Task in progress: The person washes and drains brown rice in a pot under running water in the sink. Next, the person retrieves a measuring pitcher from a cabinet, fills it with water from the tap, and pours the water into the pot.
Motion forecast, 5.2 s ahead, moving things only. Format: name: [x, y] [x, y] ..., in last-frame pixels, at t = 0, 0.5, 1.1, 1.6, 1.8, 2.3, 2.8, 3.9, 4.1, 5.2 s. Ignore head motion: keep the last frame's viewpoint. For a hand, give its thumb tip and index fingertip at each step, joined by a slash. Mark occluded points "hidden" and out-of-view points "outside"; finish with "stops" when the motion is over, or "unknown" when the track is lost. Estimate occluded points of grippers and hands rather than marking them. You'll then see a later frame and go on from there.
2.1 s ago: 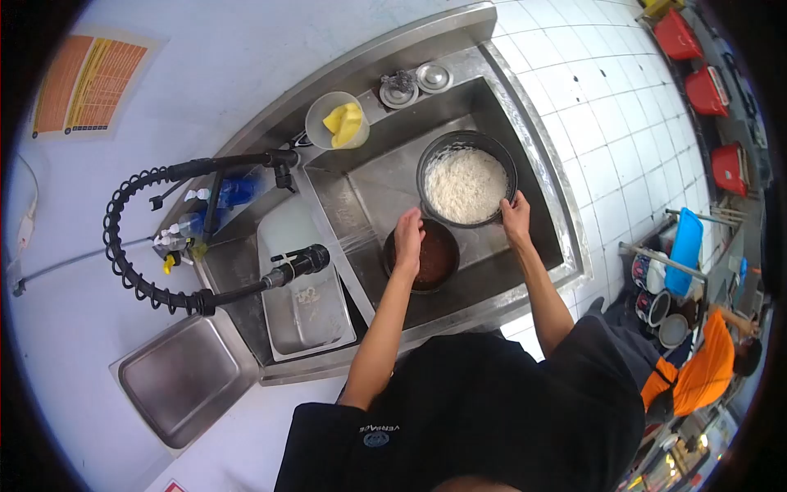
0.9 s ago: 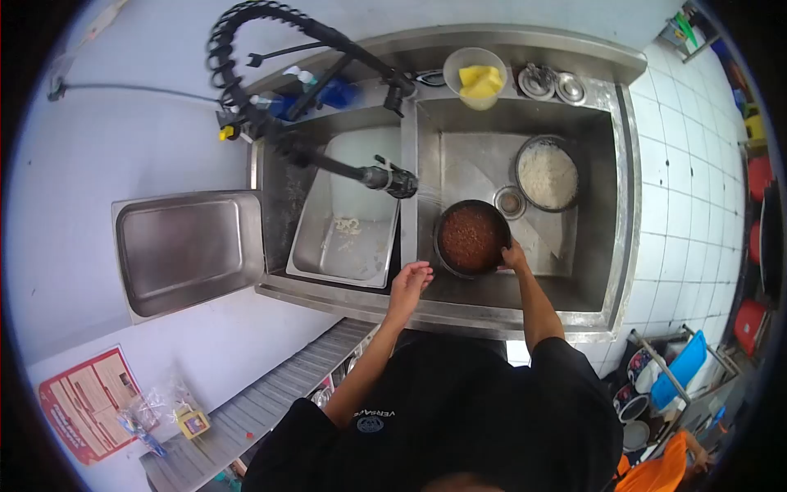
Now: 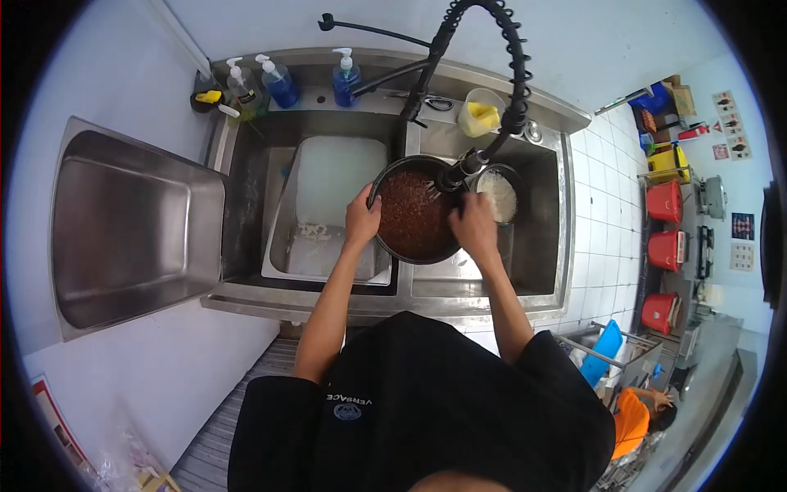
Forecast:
black pot of brown rice: [418, 210] [418, 206] [413, 205] [411, 206] [417, 202] [412, 205] [402, 201] stops
black spring-neck spray faucet: [473, 161] [473, 161] [473, 161] [473, 161] [473, 161] [473, 161] [473, 161] [342, 118] [341, 124] [426, 174]
left hand: [379, 196]/[376, 183] [383, 186]/[384, 174] [383, 180]/[386, 169] [380, 180]/[383, 171] [382, 180]/[384, 172] [382, 179]/[385, 171] [489, 186]/[478, 135] [350, 96]/[351, 104] [350, 135]/[334, 110] [430, 188]/[425, 166]
right hand: [451, 213]/[469, 191] [416, 218]/[419, 190] [413, 214]/[415, 186] [394, 236]/[391, 207] [395, 211]/[408, 191] [393, 204]/[394, 180] [388, 216]/[389, 196] [388, 219]/[397, 197] [389, 219]/[397, 198] [400, 223]/[403, 205]

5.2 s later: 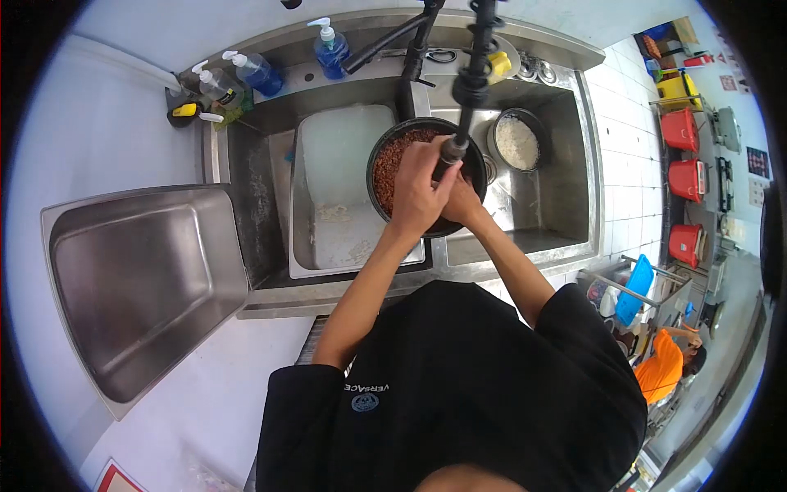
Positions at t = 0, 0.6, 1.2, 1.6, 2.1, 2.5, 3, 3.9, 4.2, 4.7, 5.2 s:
black pot of brown rice: [427, 177] [437, 180] [447, 180] [436, 180] [432, 173] [435, 169] [425, 172] [431, 172] [420, 171] stops
black spring-neck spray faucet: [451, 151] [411, 138] stops
left hand: [458, 166]/[450, 143] [412, 177]/[395, 136] [397, 181]/[396, 155] [388, 180]/[386, 153] [385, 159]/[386, 138] [389, 155]/[391, 134] [383, 151]/[386, 131] [391, 148]/[395, 135] [377, 160]/[381, 138] [375, 162]/[378, 137] [375, 168]/[376, 144]
right hand: [426, 198]/[425, 176] [438, 200]/[432, 172] [424, 190]/[417, 168] [433, 210]/[449, 177] [403, 189]/[396, 166] [414, 191]/[403, 169] [418, 158]/[419, 150] [419, 175]/[413, 159] [429, 185]/[422, 167] [411, 194]/[399, 183] [428, 177]/[439, 151]

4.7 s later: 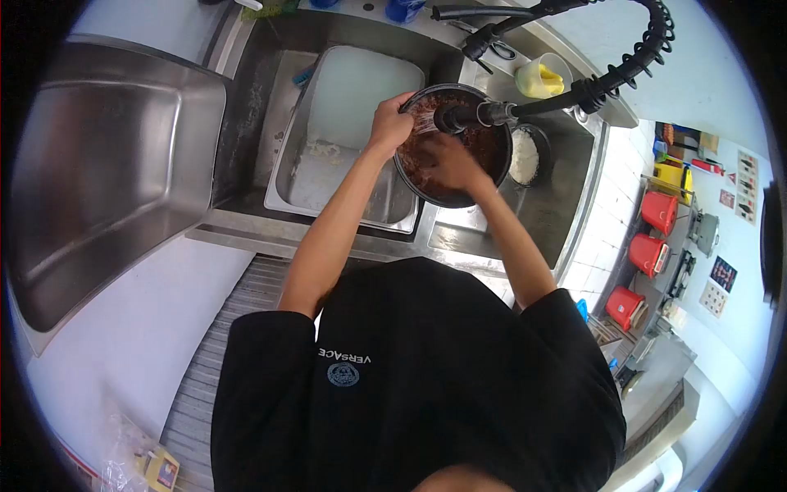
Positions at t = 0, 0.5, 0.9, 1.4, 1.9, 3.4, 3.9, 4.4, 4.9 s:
right hand: [425, 163]/[418, 147] [450, 154]/[469, 134] [402, 143]/[423, 114] [417, 167]/[421, 149] [451, 135]/[455, 135] [443, 129]/[445, 107] [437, 128]/[460, 114] [436, 136]/[436, 133] [427, 164]/[456, 149]

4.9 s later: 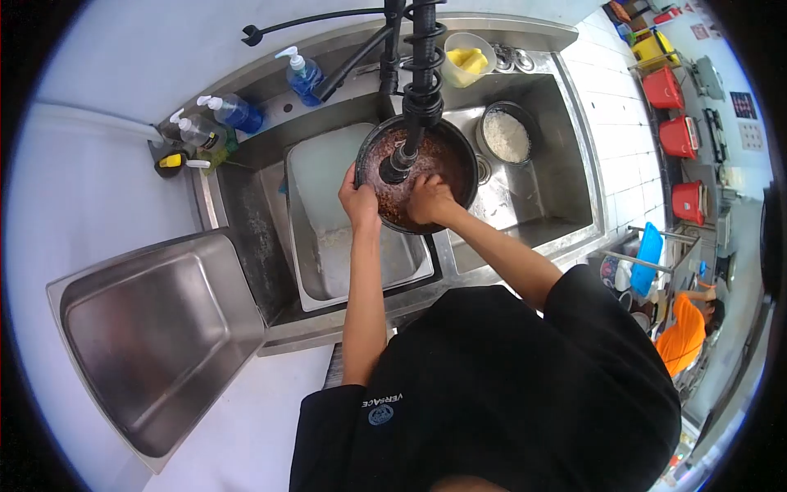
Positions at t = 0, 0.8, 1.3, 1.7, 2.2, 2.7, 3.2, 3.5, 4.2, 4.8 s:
left hand: [369, 186]/[362, 159] [374, 179]/[369, 156] [373, 175]/[370, 155] [373, 174]/[367, 154] [372, 173]/[367, 154] [377, 168]/[368, 156] [372, 171]/[367, 152] [370, 172]/[366, 154] [372, 173]/[365, 155] [378, 198]/[367, 177]
right hand: [411, 210]/[430, 180] [408, 211]/[394, 198] [398, 191]/[397, 163] [413, 197]/[409, 177] [418, 203]/[408, 188] [430, 191]/[420, 172] [396, 204]/[380, 187] [400, 200]/[390, 183] [407, 192]/[399, 180] [392, 169]/[388, 169]

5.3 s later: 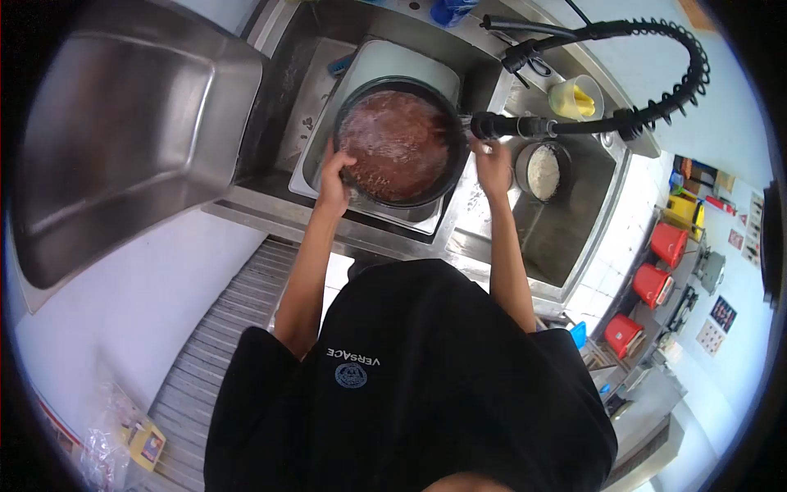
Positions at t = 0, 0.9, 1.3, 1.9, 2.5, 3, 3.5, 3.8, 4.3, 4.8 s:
black pot of brown rice: [401, 141] [346, 171] stops
left hand: [349, 159]/[345, 134] [309, 205]/[274, 182] [310, 200]/[270, 181] [307, 199]/[264, 176] [311, 197]/[264, 171] [316, 196]/[264, 170] [318, 196]/[266, 168] stops
right hand: [476, 139]/[475, 133] [393, 117]/[380, 116] [393, 123]/[380, 120] [387, 129]/[376, 122] stops

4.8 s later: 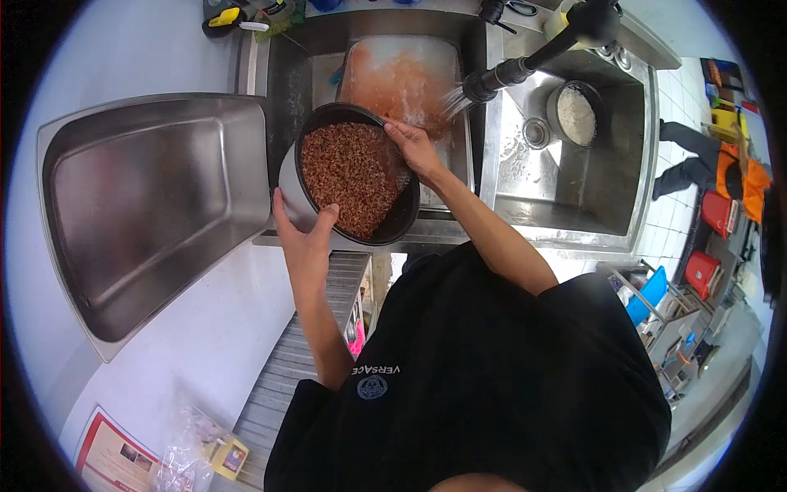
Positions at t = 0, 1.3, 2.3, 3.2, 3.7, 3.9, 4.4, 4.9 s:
black pot of brown rice: [354, 175] [470, 114] [487, 113] [487, 113] [481, 107] [489, 105] [487, 111] [488, 115]
left hand: [332, 207]/[282, 191] [418, 120]/[429, 117] [437, 120]/[442, 101] [431, 108]/[440, 109] [426, 101]/[440, 100] [432, 101]/[441, 100] [428, 101]/[440, 102] [434, 106]/[444, 95]
right hand: [387, 127]/[376, 123] [527, 96]/[533, 92] [477, 137]/[468, 118] [448, 110]/[461, 86] [457, 130]/[447, 109] [461, 125]/[451, 98] [460, 127]/[463, 116] [459, 134]/[451, 110]

